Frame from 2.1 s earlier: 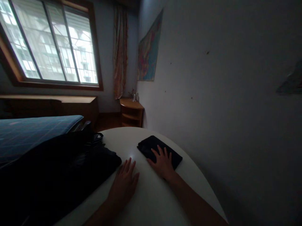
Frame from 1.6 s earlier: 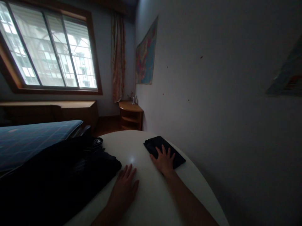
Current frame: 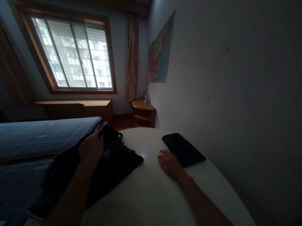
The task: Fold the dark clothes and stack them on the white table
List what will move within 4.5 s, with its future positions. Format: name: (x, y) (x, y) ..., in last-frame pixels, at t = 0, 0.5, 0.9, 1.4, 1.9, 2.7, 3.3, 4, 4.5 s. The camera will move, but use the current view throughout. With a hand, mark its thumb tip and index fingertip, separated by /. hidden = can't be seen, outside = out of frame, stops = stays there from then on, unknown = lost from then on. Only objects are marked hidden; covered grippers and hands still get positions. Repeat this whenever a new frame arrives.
black polo shirt: (92, 162) (132, 159) (155, 159) (161, 168) (146, 171) (152, 165) (148, 174) (143, 158) (145, 160)
left hand: (103, 134)/(102, 133) (137, 140)/(140, 136) (146, 153)/(144, 137) (155, 161)/(151, 143) (144, 145)/(143, 146) (140, 141)/(138, 140) unknown
right hand: (160, 161)/(158, 157) (154, 163)/(154, 150) (177, 137)/(175, 138) (178, 136)/(174, 138) (163, 170)/(158, 147) (187, 133)/(183, 132) (174, 175)/(171, 157) (179, 138)/(177, 131) (166, 167)/(162, 148)

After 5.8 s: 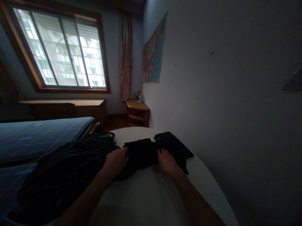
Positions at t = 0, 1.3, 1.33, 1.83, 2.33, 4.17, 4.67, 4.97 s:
black polo shirt: (141, 156) (138, 157) (138, 157) (139, 153) (141, 160) (149, 186) (148, 182) (148, 181)
left hand: (127, 158)/(128, 154) (125, 155)/(121, 147) (125, 157)/(122, 148) (117, 138)/(117, 139) (123, 149)/(122, 146) (130, 207)/(133, 209) (130, 152)/(130, 140) (129, 157)/(131, 156)
right hand: (156, 168)/(156, 153) (161, 152)/(164, 156) (160, 154)/(163, 157) (172, 134)/(171, 139) (166, 154)/(166, 140) outside (168, 154)/(165, 147) (174, 171)/(170, 170)

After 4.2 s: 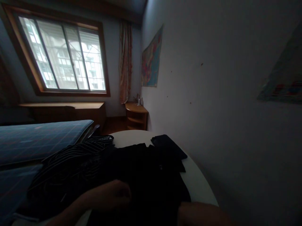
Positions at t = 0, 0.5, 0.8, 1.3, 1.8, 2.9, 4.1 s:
black polo shirt: (144, 183) (144, 181) (144, 180) (143, 186) (142, 186) (138, 176) (142, 174)
left hand: (127, 202)/(129, 204) (128, 154)/(128, 142) (127, 158)/(129, 157) (132, 169)/(137, 159) (130, 173)/(132, 171) (116, 152)/(119, 148) (137, 168)/(136, 157)
right hand: outside (163, 156)/(161, 148) (168, 170)/(165, 170) (162, 169)/(160, 164) (161, 172)/(158, 162) (157, 143)/(158, 142) (173, 132)/(174, 130)

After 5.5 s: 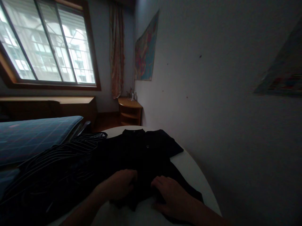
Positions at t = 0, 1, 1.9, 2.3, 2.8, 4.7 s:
black polo shirt: (139, 164) (139, 164) (139, 167) (139, 168) (138, 166) (137, 173)
left hand: (128, 184)/(134, 184) (122, 180)/(125, 179) (113, 170)/(115, 168) (117, 193)/(130, 179) (109, 172)/(112, 169) (145, 182)/(146, 181)
right hand: (156, 205)/(152, 189) (165, 189)/(157, 176) (164, 171)/(164, 174) (163, 177)/(161, 175) outside/(174, 200) unknown

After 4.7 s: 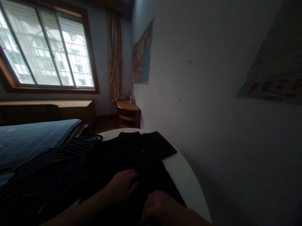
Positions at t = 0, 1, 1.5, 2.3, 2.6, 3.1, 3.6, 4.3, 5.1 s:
left hand: (136, 183)/(139, 182) (141, 166)/(141, 157) (141, 166)/(141, 157) (144, 172)/(147, 162) (143, 169)/(146, 160) (141, 165)/(142, 153) (144, 176)/(153, 163) (139, 167)/(142, 163) (141, 168)/(144, 153)

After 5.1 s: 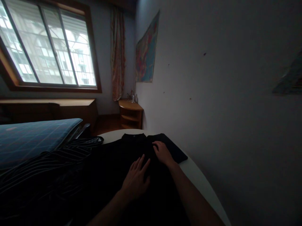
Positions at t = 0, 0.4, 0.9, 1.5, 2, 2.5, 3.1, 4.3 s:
right hand: (154, 147)/(152, 144) (154, 139)/(154, 136) (156, 138)/(155, 136) (157, 137)/(157, 136) (158, 145)/(158, 138) (164, 152)/(167, 153) (172, 161)/(173, 160) (170, 170)/(168, 166)

